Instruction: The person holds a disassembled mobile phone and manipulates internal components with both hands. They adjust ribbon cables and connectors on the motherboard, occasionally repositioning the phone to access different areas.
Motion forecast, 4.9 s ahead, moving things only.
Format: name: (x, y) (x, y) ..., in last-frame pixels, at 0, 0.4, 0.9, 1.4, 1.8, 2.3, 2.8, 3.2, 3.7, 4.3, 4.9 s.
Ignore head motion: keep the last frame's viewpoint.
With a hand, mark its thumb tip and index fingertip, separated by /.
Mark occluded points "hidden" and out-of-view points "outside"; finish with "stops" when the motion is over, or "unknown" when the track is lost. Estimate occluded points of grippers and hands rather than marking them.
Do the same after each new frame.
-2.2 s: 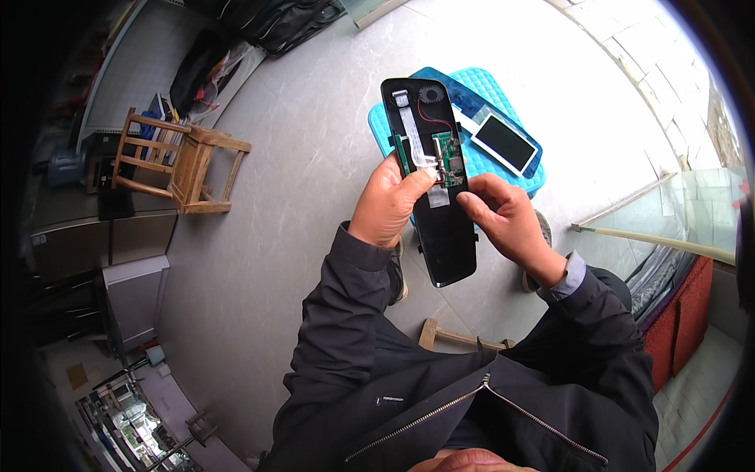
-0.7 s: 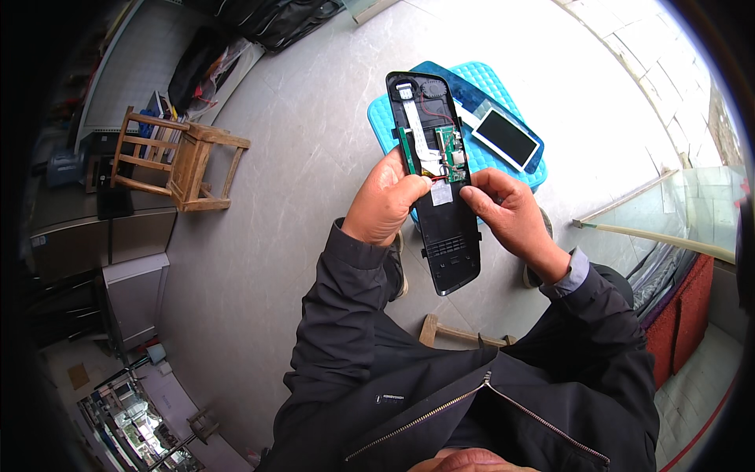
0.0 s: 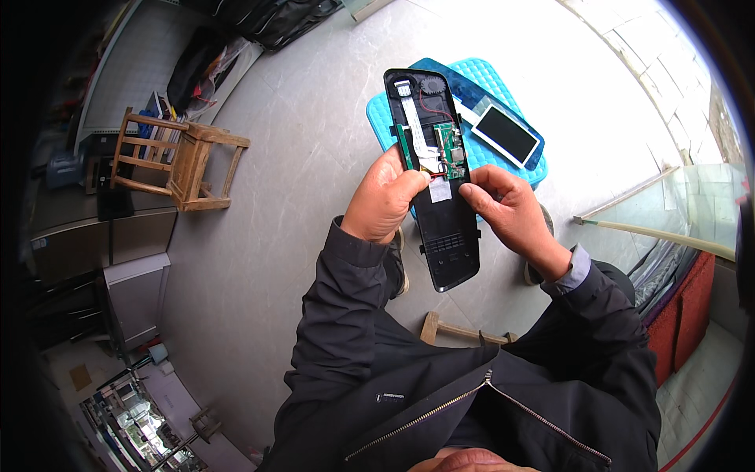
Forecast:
opened black device casing with circuit board: (434, 176) (436, 177) (439, 187) (449, 200) (457, 200) (463, 206) (463, 206) (461, 204) (461, 198) (460, 195) (460, 185)
left hand: (426, 174)/(440, 140) (422, 171)/(438, 140) (404, 146)/(371, 108) (427, 194)/(429, 175) (437, 194)/(440, 179) (437, 197)/(445, 185) (439, 201)/(450, 188) (437, 194)/(451, 182) (432, 196)/(447, 189) (425, 188)/(443, 175) (437, 186)/(435, 160)
right hand: (462, 189)/(463, 190) (465, 187)/(465, 189) (469, 186)/(469, 192) (473, 187)/(475, 194) (479, 185)/(480, 198) (482, 188)/(484, 199) (483, 188)/(483, 200) (481, 187)/(483, 198) (483, 183)/(485, 195) (483, 182)/(484, 194) (481, 177)/(483, 187)

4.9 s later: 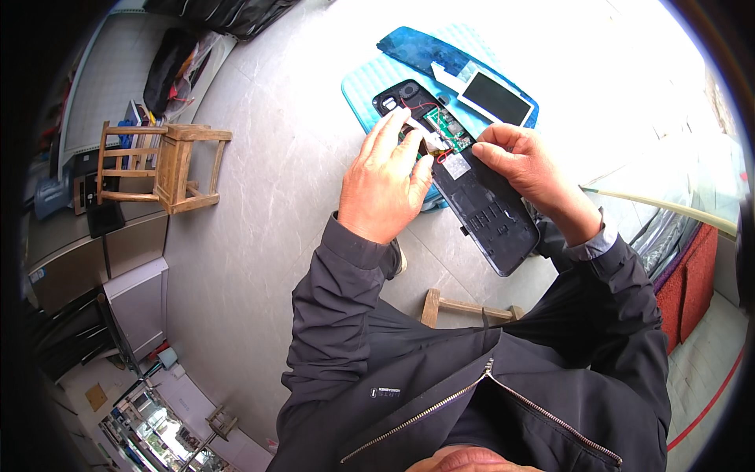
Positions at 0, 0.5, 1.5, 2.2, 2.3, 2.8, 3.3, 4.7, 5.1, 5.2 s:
opened black device casing with circuit board: (448, 159) (446, 165) (440, 170) (436, 164) (438, 164) (438, 161) (444, 139) (445, 153) (448, 156) (450, 158)
left hand: (424, 161)/(419, 134) (427, 165)/(411, 144) (429, 172)/(400, 152) (421, 164)/(396, 143) (422, 164)/(398, 142) (423, 163)/(396, 135) (430, 157)/(364, 102) (446, 178)/(458, 157) (444, 194)/(463, 154) (443, 194)/(464, 156)
right hand: (471, 148)/(475, 159) (469, 152)/(473, 164) (464, 162)/(468, 171) (461, 159)/(464, 156) (463, 158)/(464, 151) (466, 158)/(464, 148) (476, 142)/(471, 129) (463, 164)/(464, 151) (468, 162)/(463, 151) (470, 163)/(462, 151)

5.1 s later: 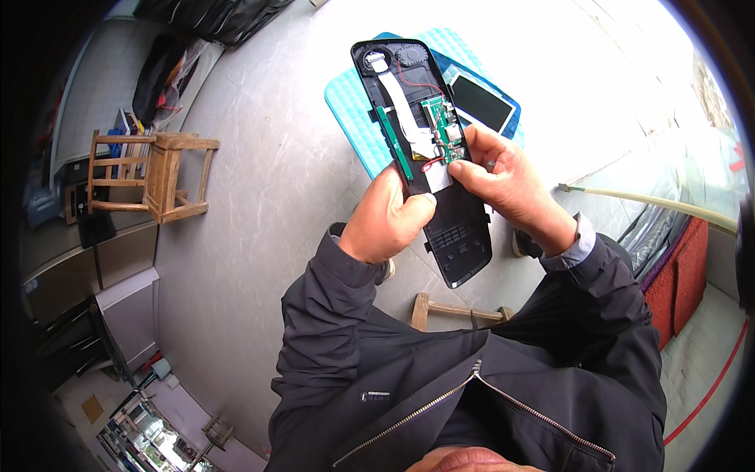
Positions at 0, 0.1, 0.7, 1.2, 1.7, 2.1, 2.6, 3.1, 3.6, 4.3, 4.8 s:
opened black device casing with circuit board: (429, 160) (431, 162) (428, 161) (428, 161) (430, 163) (428, 168) (433, 173) (431, 179) (431, 179) (433, 176) (439, 180)
left hand: (426, 198)/(444, 158) (425, 198)/(445, 159) (425, 197)/(442, 159) (429, 194)/(444, 157) (417, 171)/(434, 145) (404, 155)/(426, 150) (416, 175)/(435, 155) (417, 186)/(439, 162) (417, 187)/(438, 165) (402, 162)/(431, 162) (393, 147)/(411, 142)
right hand: (449, 166)/(444, 155) (451, 166)/(443, 155) (449, 168)/(441, 153) (448, 167)/(439, 151) (450, 168)/(436, 147) (450, 174)/(434, 153) (455, 171)/(438, 154) (452, 183)/(431, 162) (453, 185)/(431, 164) (455, 180)/(431, 167) (459, 177)/(441, 180)

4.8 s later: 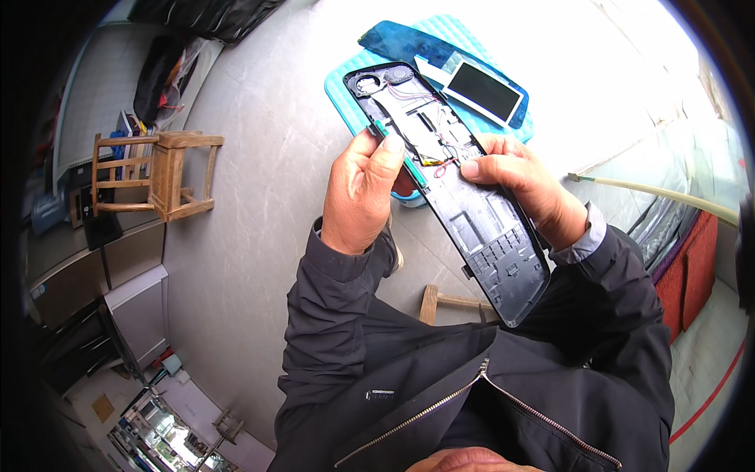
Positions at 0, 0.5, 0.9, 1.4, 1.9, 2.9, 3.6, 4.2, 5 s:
opened black device casing with circuit board: (444, 171) (446, 173) (444, 173) (440, 180) (441, 183) (436, 181) (438, 183) (437, 184) (429, 175)
left hand: (394, 138)/(414, 132) (394, 138)/(415, 143) (399, 150)/(417, 139) (405, 172)/(421, 137) (407, 175)/(425, 138) (406, 165)/(422, 136) (408, 169)/(426, 140) (416, 187)/(434, 142) (408, 160)/(424, 145)
right hand: (464, 168)/(446, 171) (463, 166)/(457, 175) (462, 171)/(443, 172) (458, 182)/(443, 178) (456, 187)/(442, 182) (454, 186)/(440, 178) (455, 188)/(440, 181) (454, 190)/(443, 186) (448, 185)/(437, 184)

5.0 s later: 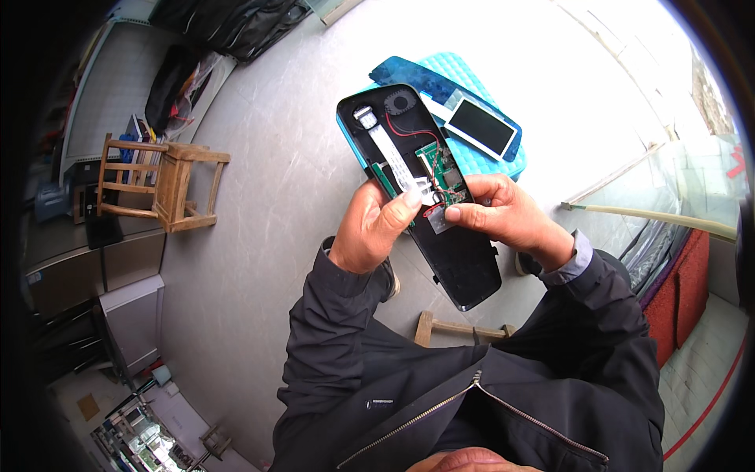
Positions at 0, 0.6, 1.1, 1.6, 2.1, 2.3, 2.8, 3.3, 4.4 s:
opened black device casing with circuit board: (429, 204) (425, 219) (427, 219) (427, 218) (427, 222) (427, 222) (430, 221) stops
left hand: (412, 191)/(426, 177) (406, 181)/(417, 164) (405, 177)/(416, 168) (402, 175)/(417, 170) (362, 163)/(387, 154) (366, 165)/(386, 157) (395, 179)/(405, 161) (392, 178)/(406, 159) (413, 207)/(431, 177)
right hand: (446, 214)/(437, 212) (444, 224)/(438, 228) (444, 223)/(441, 231) (445, 221)/(440, 228) (444, 224)/(437, 230) (445, 224)/(438, 230) (446, 222)/(440, 229) (447, 222)/(438, 226) (449, 219)/(437, 218)

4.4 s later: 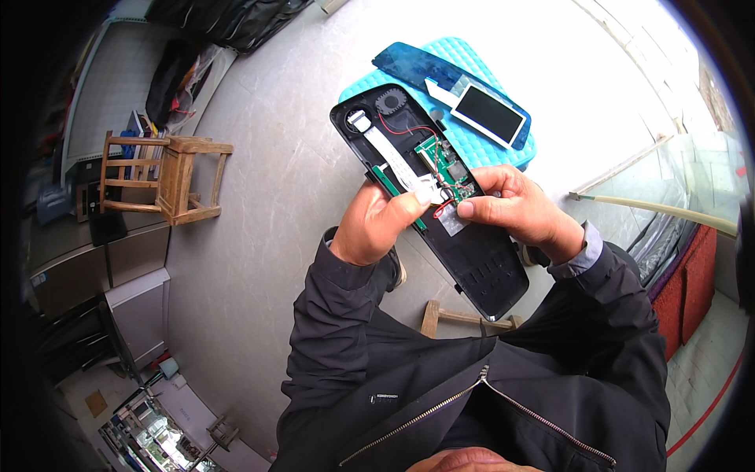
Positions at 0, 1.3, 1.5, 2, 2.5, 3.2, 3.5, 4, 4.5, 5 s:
left hand: (419, 196)/(439, 165) (422, 201)/(447, 176) (419, 196)/(446, 179) (416, 190)/(441, 181) (416, 191)/(439, 168) (389, 160)/(418, 140) (400, 166)/(416, 148) (419, 179)/(419, 173) (416, 185)/(417, 175) (419, 187)/(411, 164)
right hand: (458, 208)/(445, 207) (458, 207)/(445, 206) (458, 208)/(446, 207) (457, 209)/(445, 208) (457, 210)/(445, 211) (467, 204)/(448, 204) (469, 213)/(448, 218) (459, 228)/(449, 237) (456, 226)/(444, 230) (447, 213)/(433, 208)

